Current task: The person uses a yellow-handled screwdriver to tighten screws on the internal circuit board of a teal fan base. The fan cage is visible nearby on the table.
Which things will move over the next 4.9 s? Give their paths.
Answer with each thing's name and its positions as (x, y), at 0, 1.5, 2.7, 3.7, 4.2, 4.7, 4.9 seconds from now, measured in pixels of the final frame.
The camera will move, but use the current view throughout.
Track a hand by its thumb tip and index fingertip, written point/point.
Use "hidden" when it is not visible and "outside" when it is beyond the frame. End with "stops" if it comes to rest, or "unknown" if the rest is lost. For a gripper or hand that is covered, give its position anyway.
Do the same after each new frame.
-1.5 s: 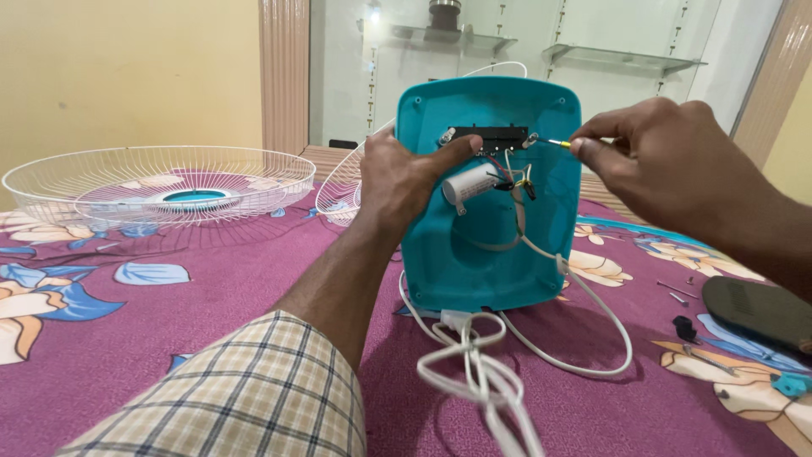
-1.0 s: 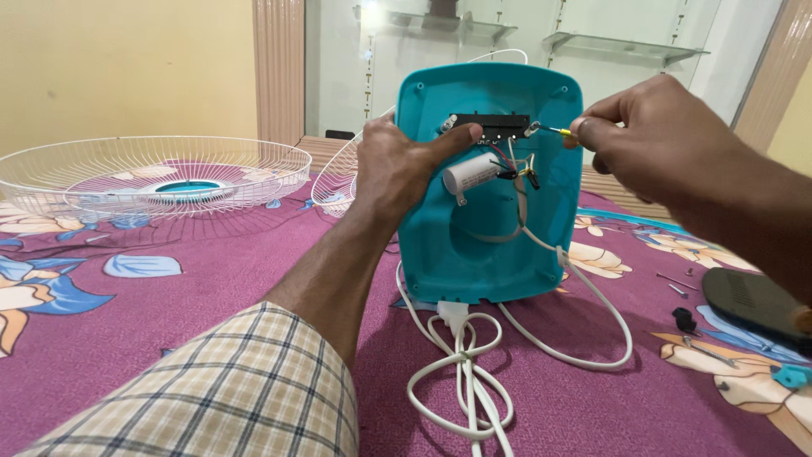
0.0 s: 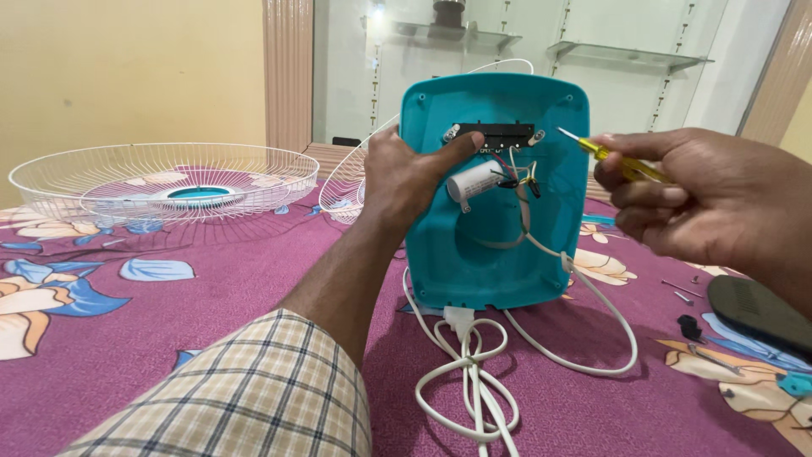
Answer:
yellow-handled screwdriver: (609, 156) (600, 151) (576, 143) (577, 161) (603, 162) (607, 144) (601, 145)
right hand: (621, 142)/(599, 156) (587, 160)/(581, 149) (587, 146)/(586, 143) (580, 142)/(580, 160) (618, 147)/(589, 168) (594, 163)/(593, 143) (590, 162)/(588, 144)

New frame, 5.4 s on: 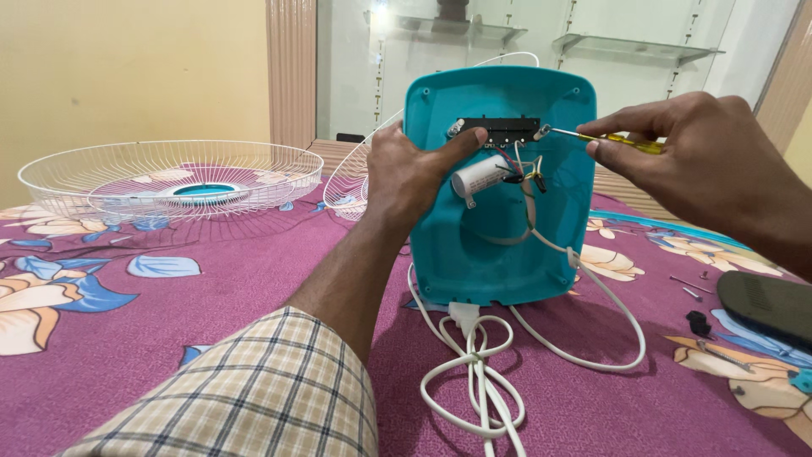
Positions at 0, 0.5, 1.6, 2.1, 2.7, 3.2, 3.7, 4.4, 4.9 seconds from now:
yellow-handled screwdriver: (610, 140) (610, 148) (582, 134) (596, 145) (608, 151) (621, 156) (611, 147) (612, 146) (612, 130)
right hand: (593, 151)/(588, 135) (598, 159)/(597, 142) (587, 127)/(579, 154) (605, 127)/(567, 150) (622, 131)/(614, 150) (609, 168)/(595, 145) (599, 165)/(587, 141) (603, 162)/(588, 140) (594, 152)/(585, 136)

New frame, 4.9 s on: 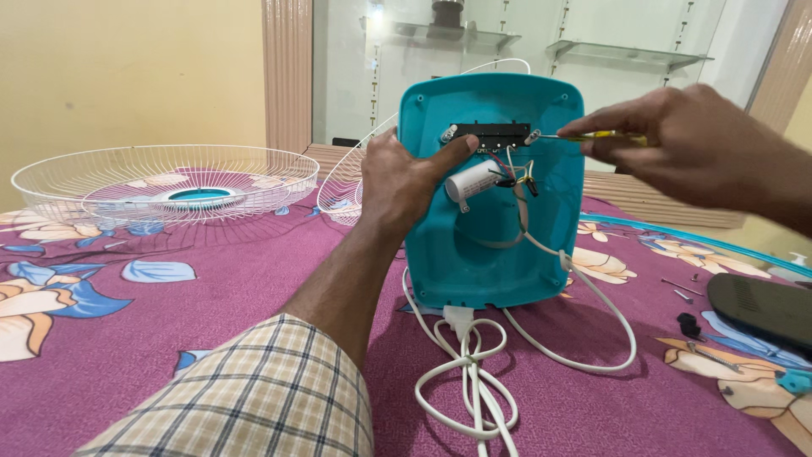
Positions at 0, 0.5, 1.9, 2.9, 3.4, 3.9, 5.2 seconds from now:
yellow-handled screwdriver: (599, 135) (586, 133) (588, 158) (526, 140) (507, 150) (509, 145) (497, 127)
left hand: (473, 146)/(450, 148) (473, 148)/(455, 146) (462, 141)/(445, 137) (456, 148)/(449, 135) (459, 150)/(444, 133) (457, 149)/(440, 135) (461, 151)/(439, 122)
right hand: (582, 155)/(573, 140) (575, 141)/(567, 136) (593, 144)/(575, 153) (520, 150)/(525, 135) (495, 156)/(493, 135) (496, 152)/(497, 134) (486, 138)/(489, 113)

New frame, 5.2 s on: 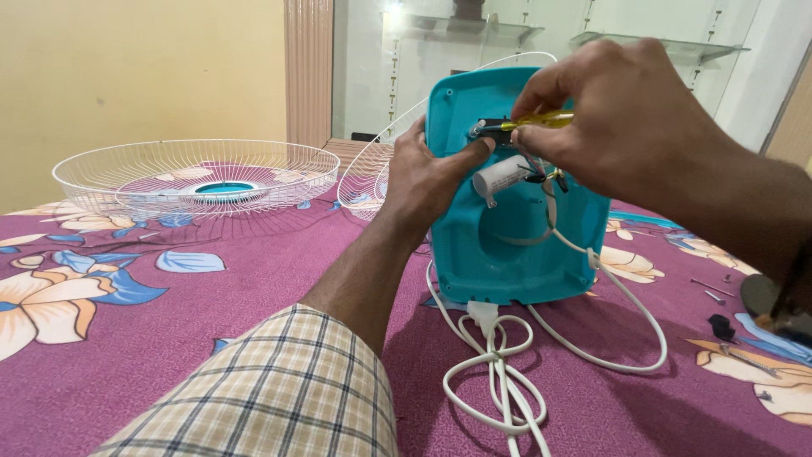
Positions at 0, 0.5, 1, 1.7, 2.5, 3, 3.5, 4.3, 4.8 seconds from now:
yellow-handled screwdriver: (530, 122) (514, 137) (519, 153) (572, 128) (544, 133) (534, 137) (546, 139) (551, 134) (550, 123)
left hand: (490, 147)/(467, 117) (488, 148)/(465, 120) (489, 150)/(470, 130) (490, 147)/(472, 137) (490, 148)/(470, 136) (493, 147)/(476, 131) (492, 146)/(471, 138) stops
right hand: (518, 133)/(522, 107) (511, 124)/(508, 149) (550, 154)/(545, 152) (576, 139)/(578, 129) (550, 143)/(547, 132) (545, 124)/(542, 152) (565, 138)/(563, 150) (550, 145)/(541, 126) (550, 129)/(547, 116)

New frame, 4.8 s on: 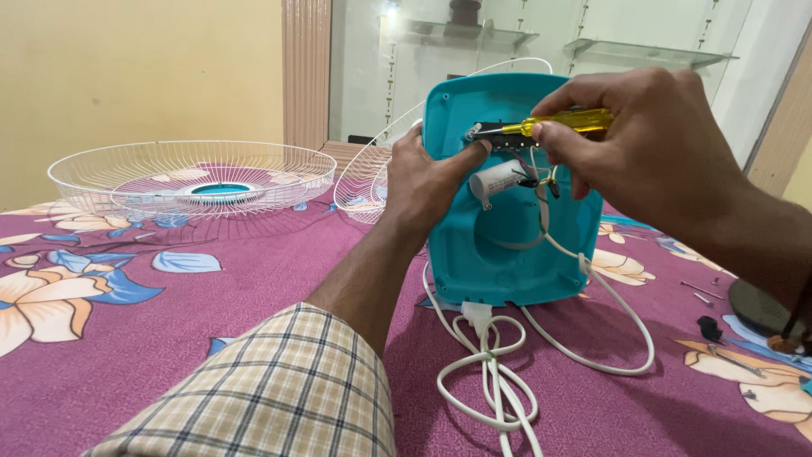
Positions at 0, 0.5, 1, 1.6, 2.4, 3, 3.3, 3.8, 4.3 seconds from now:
yellow-handled screwdriver: (543, 126) (539, 114) (542, 125) (553, 130) (543, 138) (534, 132) (533, 134) (545, 142) (565, 129)
right hand: (543, 131)/(541, 118) (538, 107)/(544, 120) (540, 132)/(540, 122) (545, 141)/(549, 119) (537, 150)/(537, 130) (531, 134)/(535, 132) (532, 126)/(542, 137) (559, 127)/(560, 157) (568, 137)/(573, 119)

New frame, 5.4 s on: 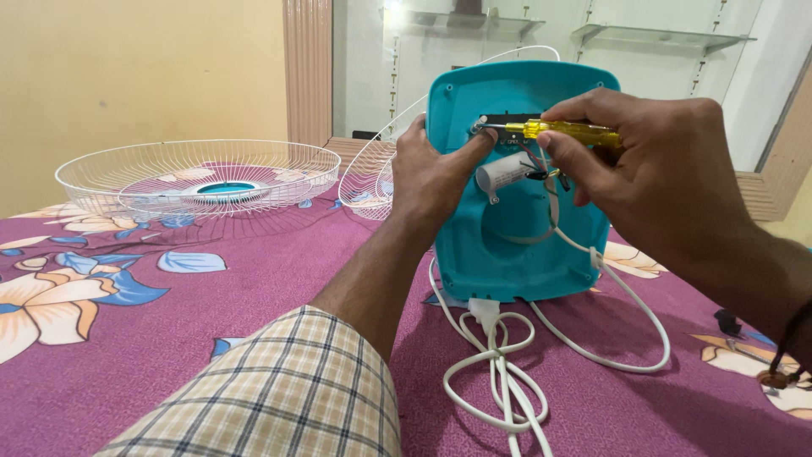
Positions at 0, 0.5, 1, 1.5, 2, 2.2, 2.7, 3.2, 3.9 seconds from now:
yellow-handled screwdriver: (553, 131) (534, 138) (542, 143) (530, 125) (563, 131) (587, 107) (552, 127) (551, 130) (547, 152)
right hand: (547, 142)/(548, 122) (520, 155)/(526, 129) (528, 153)/(540, 131) (533, 118)/(540, 140) (595, 122)/(579, 145) (587, 103)/(582, 105) (551, 138)/(546, 118) (548, 137)/(548, 126) (576, 138)/(558, 165)

